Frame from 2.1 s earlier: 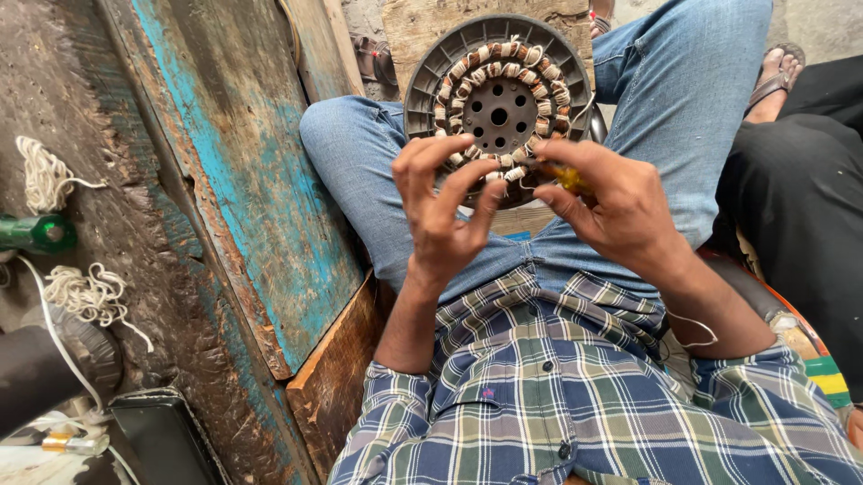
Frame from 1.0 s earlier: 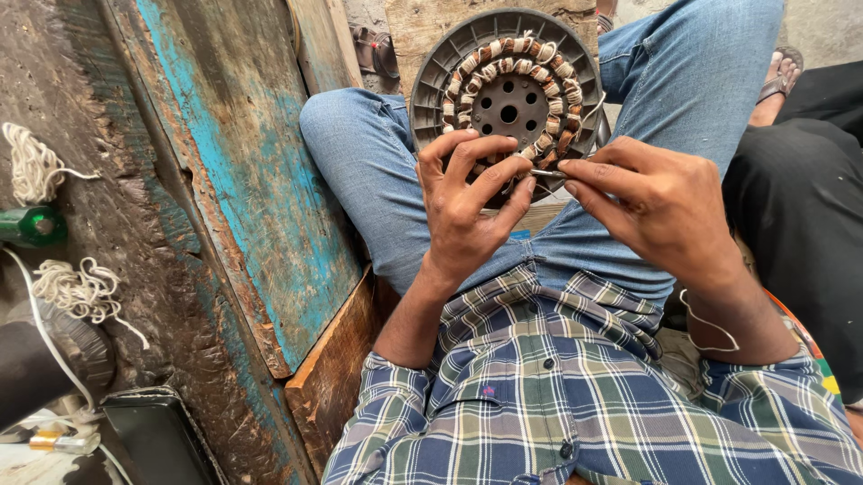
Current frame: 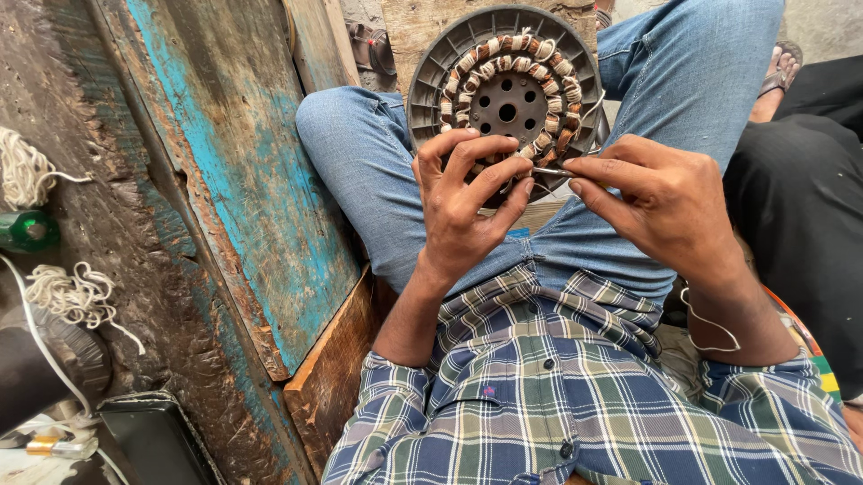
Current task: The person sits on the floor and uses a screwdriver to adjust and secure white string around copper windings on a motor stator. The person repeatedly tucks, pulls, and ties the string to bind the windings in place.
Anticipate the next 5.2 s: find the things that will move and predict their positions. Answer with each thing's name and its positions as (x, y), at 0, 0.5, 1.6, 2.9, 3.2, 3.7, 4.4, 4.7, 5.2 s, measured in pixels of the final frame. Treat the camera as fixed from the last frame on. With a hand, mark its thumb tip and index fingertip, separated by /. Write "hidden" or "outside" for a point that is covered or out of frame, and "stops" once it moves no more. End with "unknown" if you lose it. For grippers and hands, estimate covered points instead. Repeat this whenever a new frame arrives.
motor stator with copper windings: (508, 112) (509, 112) (504, 103) (506, 111) (506, 111) (505, 118) (503, 111) (511, 76) (507, 67)
yellow-handled screwdriver: (566, 174) (583, 175) (603, 154) (581, 204) (548, 186) (574, 171) (598, 155) (597, 159) (587, 155)
white binding string: (701, 319) (713, 302) (570, 197) (540, 189) (520, 183) (553, 171) (553, 148) (558, 148) (550, 146)
left hand: (529, 184)/(526, 167) (532, 181)/(522, 158) (521, 170)/(526, 153) (520, 188)/(501, 158) (504, 186)/(500, 157) (534, 185)/(518, 163) (526, 165)/(518, 145) (547, 159)/(557, 135) (547, 168)/(539, 152)
right hand: (569, 184)/(568, 163) (567, 183)/(562, 165) (580, 161)/(575, 148) (546, 176)/(557, 163) (533, 179)/(538, 167) (555, 165)/(573, 155) (564, 150)/(568, 142) (563, 152)/(566, 150) (549, 167)/(555, 134)

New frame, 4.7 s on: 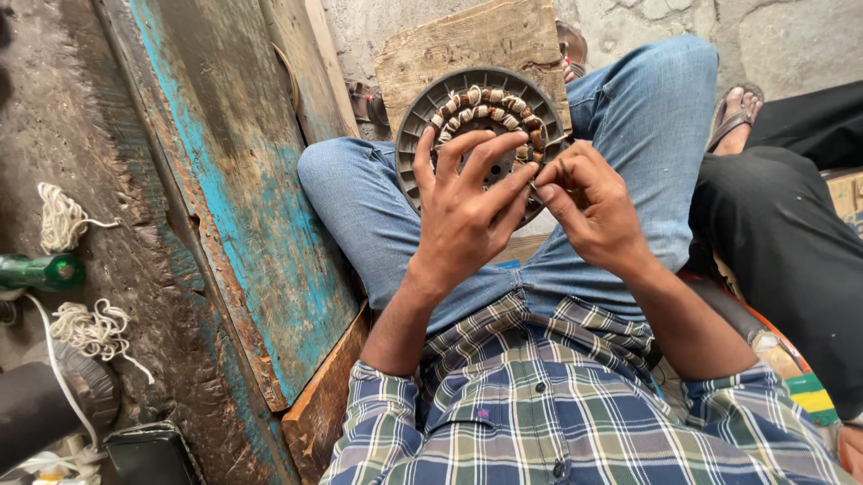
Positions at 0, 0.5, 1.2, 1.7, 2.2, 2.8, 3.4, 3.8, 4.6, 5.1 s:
motor stator with copper windings: (488, 124) (484, 116) (484, 115) (521, 146) (481, 151) (480, 155) (477, 158) (470, 154) (476, 149) (489, 144)
yellow-handled screwdriver: (573, 193) (562, 190) (564, 185) (562, 188) (732, 185) (735, 108) (772, 149) (803, 184) (568, 194) (531, 199)
white binding string: (535, 185) (528, 182) (534, 188) (523, 176) (645, 165) (640, 154) (672, 200) (647, 228) (549, 158) (509, 208)
left hand: (525, 195)/(532, 173) (526, 203)/(517, 188) (529, 193)/(522, 177) (505, 114)/(496, 108) outside/(221, 5) (521, 210)/(481, 117) (511, 218)/(485, 134) (485, 217)/(487, 146) (511, 203)/(480, 175) (498, 208)/(480, 179)
right hand: (542, 187)/(544, 186) (530, 202)/(532, 172) (535, 198)/(542, 187) (532, 209)/(538, 199) (787, 126)/(775, 147) (719, 112)/(725, 73) (784, 128)/(797, 93) (690, 167)/(699, 135) (542, 207)/(543, 195) (532, 209)/(528, 192)

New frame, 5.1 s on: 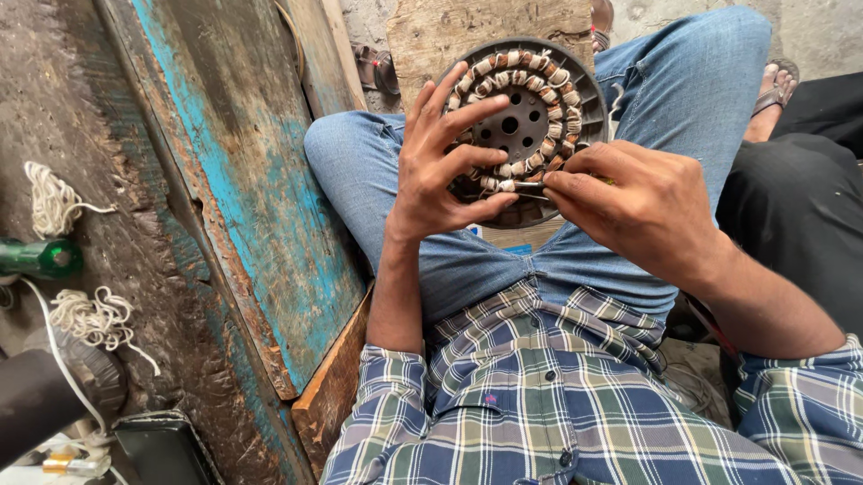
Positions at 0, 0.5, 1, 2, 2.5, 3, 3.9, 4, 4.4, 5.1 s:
yellow-handled screwdriver: (553, 185) (566, 202) (579, 229) (608, 239) (592, 212) (593, 203) (586, 215) (583, 221) (604, 205) (600, 195)
white binding string: (529, 194) (518, 196) (522, 202) (525, 233) (681, 224) (686, 225) (681, 223) (678, 223) (689, 230) (683, 226)
left hand: (515, 192)/(498, 160) (516, 198)/(505, 163) (516, 223)/(505, 200) (533, 240)/(514, 222) (504, 202)/(497, 183) (506, 199)/(495, 176) (504, 199)/(502, 189) (505, 198)/(499, 188) (514, 196)/(508, 183) (518, 197)/(508, 187)
right hand: (552, 196)/(550, 177) (540, 202)/(538, 186) (567, 248)/(546, 223) (537, 252)/(541, 230) (529, 200)/(539, 190) (526, 199)/(534, 185) (525, 201)/(538, 191) (521, 201)/(535, 190) (539, 190)/(553, 181) (535, 186)/(546, 178)

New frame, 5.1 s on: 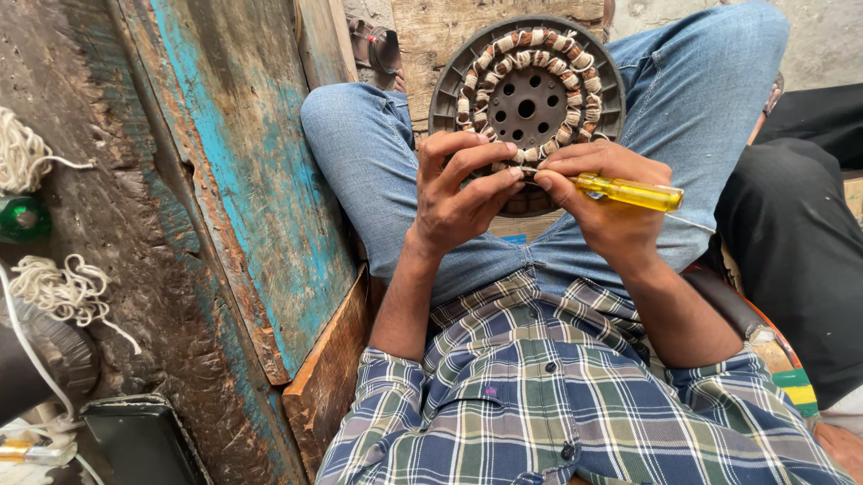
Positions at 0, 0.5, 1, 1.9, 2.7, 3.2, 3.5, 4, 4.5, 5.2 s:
yellow-handled screwdriver: (607, 187) (616, 187) (609, 188) (610, 184) (625, 195) (602, 202) (598, 205) (599, 181) (629, 176) (641, 190)
white binding string: (688, 222) (690, 223) (690, 224) (684, 223) (536, 184) (691, 226) (683, 223) (687, 223) (549, 187) (546, 189)
left hand: (522, 186)/(514, 174) (523, 183)/(509, 165) (523, 181)/(510, 163) (520, 178)/(516, 157) (507, 178)/(496, 171) (513, 179)/(505, 159) (513, 179)/(511, 164) (513, 176)/(513, 158) (517, 176)/(514, 163) (515, 187)/(503, 184)
right hand: (541, 174)/(553, 167) (552, 179)/(565, 171) (542, 184)/(553, 173) (549, 184)/(556, 177) (563, 182)/(576, 171) (536, 188)/(553, 176) (532, 190)/(548, 177) (533, 194)/(538, 176) (569, 172)/(576, 168) (579, 166)/(583, 146)

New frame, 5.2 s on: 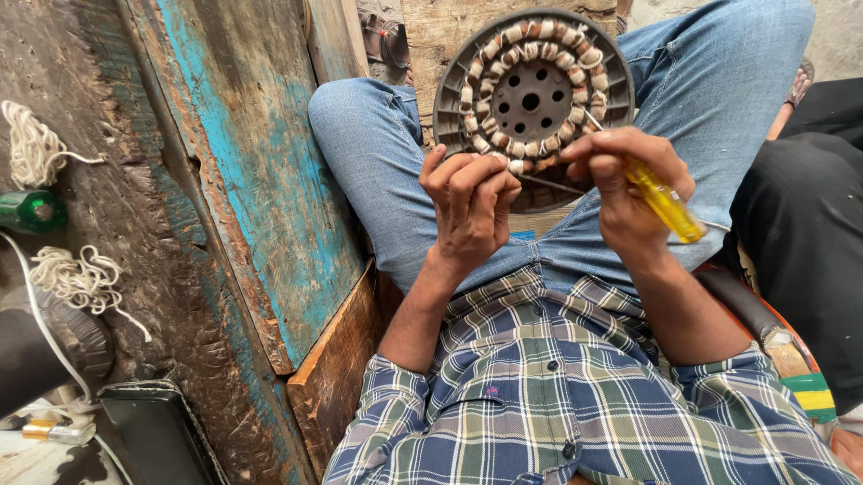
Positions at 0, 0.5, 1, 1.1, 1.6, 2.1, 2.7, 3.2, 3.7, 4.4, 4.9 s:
motor stator with copper windings: (531, 100) (534, 96) (536, 95) (536, 93) (535, 82) (538, 89) (531, 95) stops
yellow-handled screwdriver: (650, 186) (577, 191) (587, 176) (593, 170) (557, 199) (576, 226) (604, 219) (599, 217) (608, 200) (602, 203) (626, 197)
white binding string: (553, 185) (509, 166) (535, 173) (679, 213) (666, 210) (584, 186) (700, 221) (694, 218) (703, 223) (697, 218) (542, 175)
left hand: (523, 182)/(510, 179) (492, 169)/(480, 162) (498, 166)/(483, 158) (498, 166)/(483, 157) (499, 163)/(483, 154) (500, 160)/(482, 151) (508, 162)/(494, 150) (523, 172)/(502, 150) (529, 173)/(507, 148) (517, 173)/(512, 154) (518, 174)/(513, 156)
right hand: (586, 161)/(591, 140) (533, 181)/(527, 162) (546, 186)/(536, 163) (549, 185)/(534, 160) (551, 177)/(520, 153) (558, 196)/(547, 172) (553, 196)/(555, 175) (552, 188)/(549, 171) (556, 179)/(551, 164) (550, 188)/(546, 168) (565, 179)/(561, 164)

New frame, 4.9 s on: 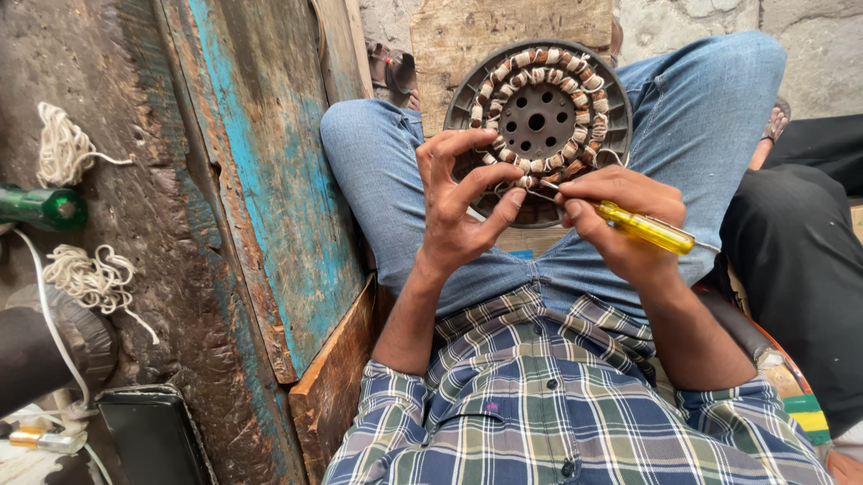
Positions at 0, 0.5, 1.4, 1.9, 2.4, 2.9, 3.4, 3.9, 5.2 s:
yellow-handled screwdriver: (623, 218) (601, 218) (609, 210) (605, 211) (608, 200) (607, 218) (605, 205) (609, 202) (617, 233)
white binding string: (542, 195) (688, 239) (695, 242) (693, 242) (688, 239) (695, 242) (691, 241) (686, 241) (550, 206)
left hand: (519, 194)/(515, 176) (519, 189)/(515, 174) (517, 194)/(514, 177) (515, 193)/(515, 178) (521, 195)/(521, 174) (514, 195)/(516, 178) (513, 193)/(515, 176) (517, 192)/(517, 173) (506, 198)/(492, 184)
right hand: (565, 200)/(561, 185) (550, 200)/(545, 182) (554, 198)/(551, 184) (549, 196)/(545, 185) (552, 197)/(540, 185) (566, 201)/(553, 187) (557, 192)/(541, 177) (574, 192)/(553, 182) (577, 223)/(591, 190)

